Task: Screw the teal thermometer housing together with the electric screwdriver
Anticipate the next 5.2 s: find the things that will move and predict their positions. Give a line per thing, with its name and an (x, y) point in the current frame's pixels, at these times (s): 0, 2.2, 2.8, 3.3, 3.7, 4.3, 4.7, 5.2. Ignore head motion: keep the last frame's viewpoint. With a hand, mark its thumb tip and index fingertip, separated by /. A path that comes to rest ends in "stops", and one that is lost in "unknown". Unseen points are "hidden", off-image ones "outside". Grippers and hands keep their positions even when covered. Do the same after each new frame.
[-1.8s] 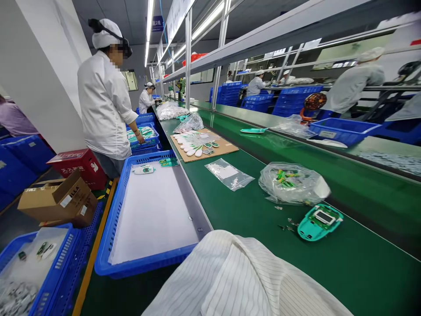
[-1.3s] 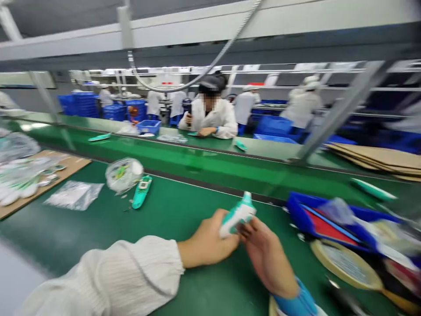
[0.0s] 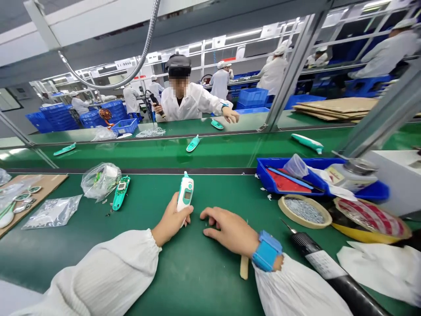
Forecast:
teal and white ear thermometer: (185, 195) (188, 200) (192, 205) (195, 207) (195, 209) (198, 210) stops
black electric screwdriver: (339, 279) (380, 243) (276, 182) (306, 205) (297, 209) (298, 216) (282, 215) (280, 211)
left hand: (194, 204)/(189, 198) (201, 206)/(201, 200) (205, 205)/(201, 203) (211, 208)/(206, 206) (212, 209)/(207, 207) (203, 194)/(209, 208) (201, 193)/(210, 211) (204, 196)/(209, 214)
right hand: (209, 229)/(203, 222) (332, 230)/(359, 188) (240, 172)/(248, 167) (278, 180)/(274, 175) (271, 185)/(269, 177) (290, 198)/(276, 180) (250, 192)/(247, 180) (244, 190)/(241, 189)

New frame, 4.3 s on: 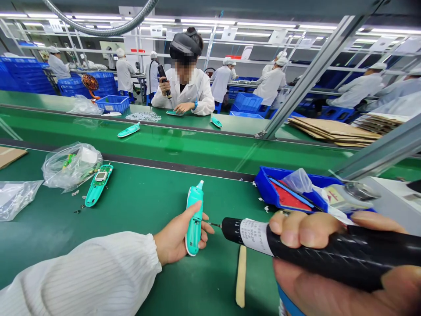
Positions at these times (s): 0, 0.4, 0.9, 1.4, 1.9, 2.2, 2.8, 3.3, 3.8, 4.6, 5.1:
teal and white ear thermometer: (194, 219) (196, 221) (197, 221) (197, 224) (196, 224) (200, 229) (201, 229) (201, 230) (196, 219) (193, 210) (192, 210)
black electric screwdriver: (329, 251) (308, 250) (293, 242) (288, 239) (288, 239) outside outside outside (420, 265) (351, 255) (356, 257)
left hand: (203, 201)/(206, 217) (201, 199)/(208, 221) (205, 203)/(207, 225) (206, 204)/(207, 227) (205, 204)/(208, 227) (212, 214)/(214, 231) (221, 237)/(216, 231) (221, 237)/(216, 231) (222, 227)/(212, 222) (215, 219)/(207, 216) (217, 223)/(205, 213)
right hand: (414, 271)/(358, 221) (338, 248)/(311, 215) (311, 233)/(289, 222) (299, 238)/(286, 204) (296, 236)/(274, 220) unknown

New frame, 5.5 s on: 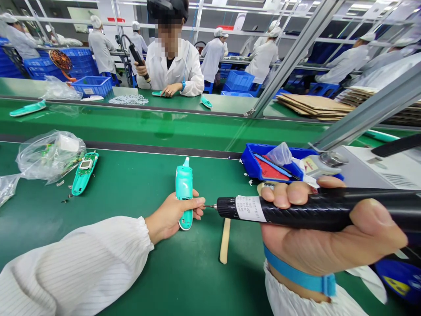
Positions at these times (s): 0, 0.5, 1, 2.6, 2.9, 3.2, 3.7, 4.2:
teal and white ear thermometer: (184, 193) (186, 195) (180, 190) (173, 186) (156, 174) (147, 175) stops
black electric screwdriver: (317, 210) (317, 214) (301, 226) hidden (308, 276) (263, 212) stops
left hand: (208, 200)/(199, 197) (209, 199)/(202, 201) (199, 191)/(192, 192) (194, 188)/(187, 188) (175, 174)/(169, 174) (165, 175)/(160, 176) stops
right hand: (367, 201)/(327, 184) (367, 205)/(326, 185) (342, 230)/(301, 198) unknown

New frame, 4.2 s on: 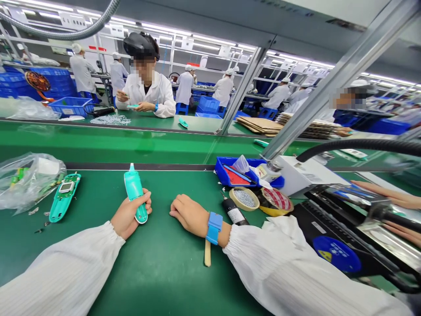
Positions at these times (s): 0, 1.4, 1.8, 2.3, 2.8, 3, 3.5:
teal and white ear thermometer: (136, 193) (16, 154) (0, 146) (29, 154) (3, 148) (24, 154) (13, 139)
left hand: (153, 191)/(148, 192) (26, 160)/(17, 160) (16, 157)/(6, 157) (32, 160)/(23, 159) (17, 157)/(7, 158) (30, 160)/(22, 160) (52, 151)/(39, 150)
right hand: (171, 212)/(174, 215) (122, 210)/(127, 212) (124, 209)/(126, 212) (126, 209)/(127, 213) (129, 209)/(128, 213) (129, 209)/(128, 213) (128, 206)/(128, 207)

